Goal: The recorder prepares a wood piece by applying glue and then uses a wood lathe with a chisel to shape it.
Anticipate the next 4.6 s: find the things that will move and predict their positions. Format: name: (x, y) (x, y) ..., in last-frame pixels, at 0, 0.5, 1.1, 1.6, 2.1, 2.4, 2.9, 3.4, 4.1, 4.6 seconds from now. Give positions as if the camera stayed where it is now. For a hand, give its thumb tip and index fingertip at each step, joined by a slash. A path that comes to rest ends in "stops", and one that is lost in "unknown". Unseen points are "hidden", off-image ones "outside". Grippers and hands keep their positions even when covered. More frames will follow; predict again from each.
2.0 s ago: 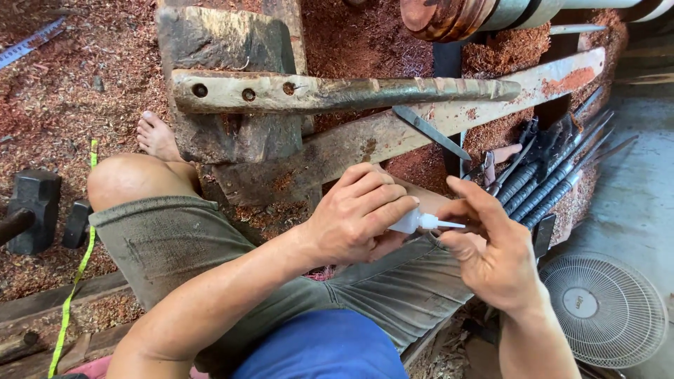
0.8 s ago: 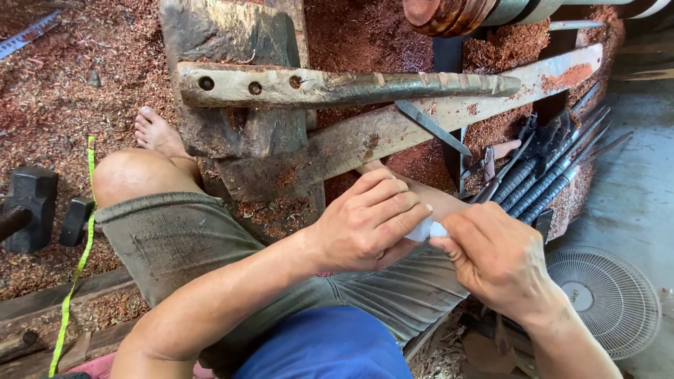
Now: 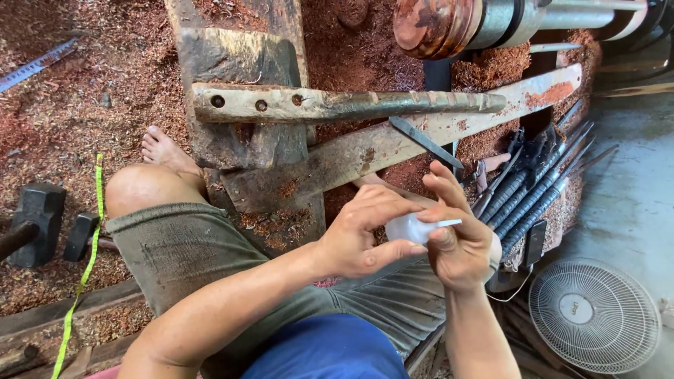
small white plastic glue bottle: (408, 228) (353, 216) outside outside outside outside outside outside (344, 267) (343, 265)
red-handled snips: hidden hidden hidden outside outside outside outside outside (458, 245) (408, 305)
left hand: (419, 256)/(422, 213) (362, 230)/(336, 197) outside outside outside outside outside outside (350, 283)/(347, 253) (357, 281)/(346, 255)
right hand: (437, 239)/(420, 222) (390, 190)/(387, 185) outside outside (306, 170)/(326, 182) (335, 198)/(340, 199) (298, 235)/(293, 237) outside/(62, 352) (437, 213)/(393, 211) (369, 291)/(355, 265)

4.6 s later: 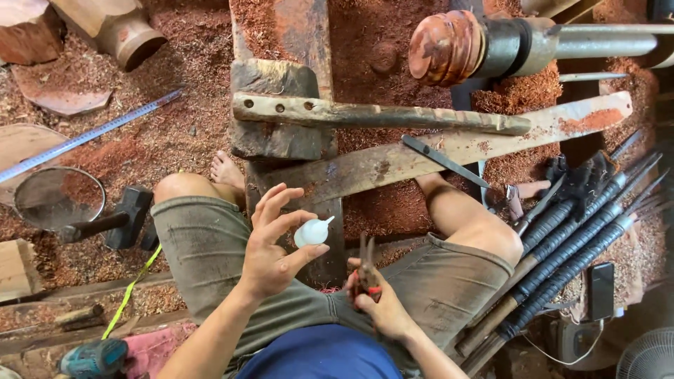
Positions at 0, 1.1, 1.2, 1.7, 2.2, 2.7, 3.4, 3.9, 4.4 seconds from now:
small white plastic glue bottle: (312, 233) (336, 252) (337, 249) (339, 266) (347, 262) (350, 261) (351, 264) (353, 268) (357, 211)
red-handled snips: (365, 274) (388, 253) (403, 249) (428, 243) (388, 269) (376, 273) (429, 245) (426, 254) (432, 240)
left hand: (324, 251)/(315, 224) (349, 271)/(342, 238) (348, 267)/(342, 236) (348, 291)/(342, 263) (357, 280)/(349, 248) (361, 282)/(354, 247) (358, 285)/(354, 251) (356, 295)/(354, 264) (369, 227)/(359, 200)
right hand: (359, 290)/(349, 265) (376, 259)/(376, 234) (389, 247)/(396, 226) (411, 244)/(433, 220) (383, 255)/(398, 230) (368, 261)/(380, 237) (410, 241)/(429, 222) (409, 252)/(428, 229) (414, 244)/(435, 222)

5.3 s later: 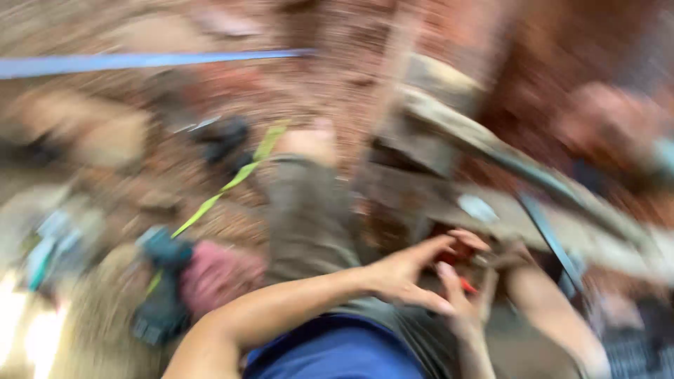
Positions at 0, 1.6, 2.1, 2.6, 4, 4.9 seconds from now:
left hand: (448, 315)/(471, 246) (325, 116)/(323, 112) (504, 137)/(503, 109) unknown
right hand: (442, 266)/(463, 242) outside outside outside outside outside

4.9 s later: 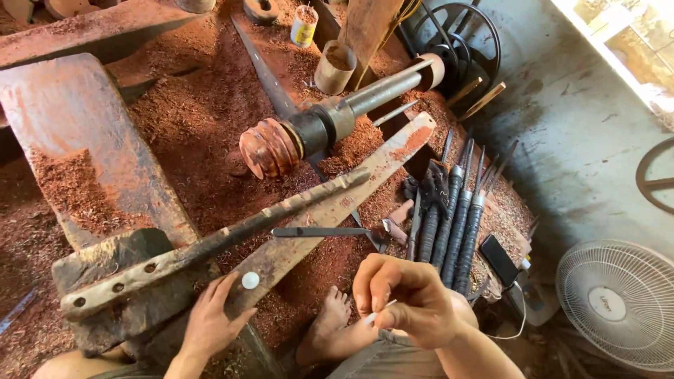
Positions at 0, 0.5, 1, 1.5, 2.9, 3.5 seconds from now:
small white plastic glue bottle: (250, 281) (250, 281) (257, 281) (254, 315) (260, 317) (273, 291)
thin white glue applicator tip: (377, 313) (309, 278) (286, 278) (300, 295) (308, 293) (316, 266)
left hand: (253, 308)/(233, 270) (260, 296)/(244, 271) (266, 290)/(256, 274) (267, 324)/(255, 297) (280, 323)/(257, 296) (288, 299)/(267, 274)
right hand: (383, 320)/(379, 309) (318, 278)/(318, 272) (293, 277)/(294, 272) (305, 296)/(308, 288) (313, 291)/(312, 285) (320, 276)/(319, 258)

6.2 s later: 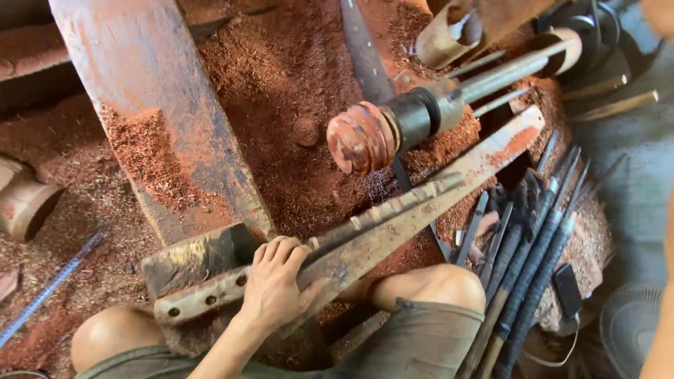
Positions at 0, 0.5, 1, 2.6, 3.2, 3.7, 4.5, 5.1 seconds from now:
long turning chisel with black wrapped handle: hidden hidden hidden hidden (500, 306) (486, 269) (478, 258) (477, 258)
left hand: (323, 283)/(307, 253) (328, 262)/(308, 232) (323, 263)/(307, 234) (340, 264)/(314, 238) (387, 246)/(364, 218) (409, 212)/(416, 186) (410, 208)/(404, 186) (411, 206)/(406, 183)

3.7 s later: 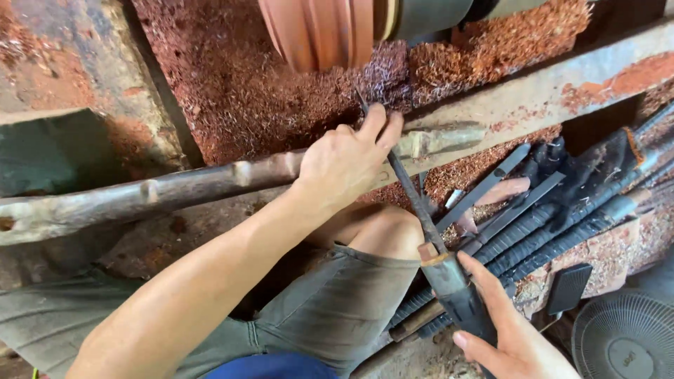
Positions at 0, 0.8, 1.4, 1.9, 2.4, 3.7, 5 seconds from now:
long turning chisel with black wrapped handle: (447, 276) (446, 253) (444, 253) (444, 255) (442, 255) (435, 258) (423, 266)
left hand: (366, 158)/(393, 117) (371, 152)/(376, 110) (373, 149)/(380, 107) (370, 151)/(379, 107) (372, 149)/(380, 109) (369, 156)/(381, 111) (370, 159)/(387, 113)
right hand: (454, 332)/(457, 256) (458, 310)/(455, 237) (455, 313)/(451, 238) (453, 314)/(453, 240) (453, 316)/(453, 239) (442, 316)/(448, 241) (421, 327)/(437, 248)

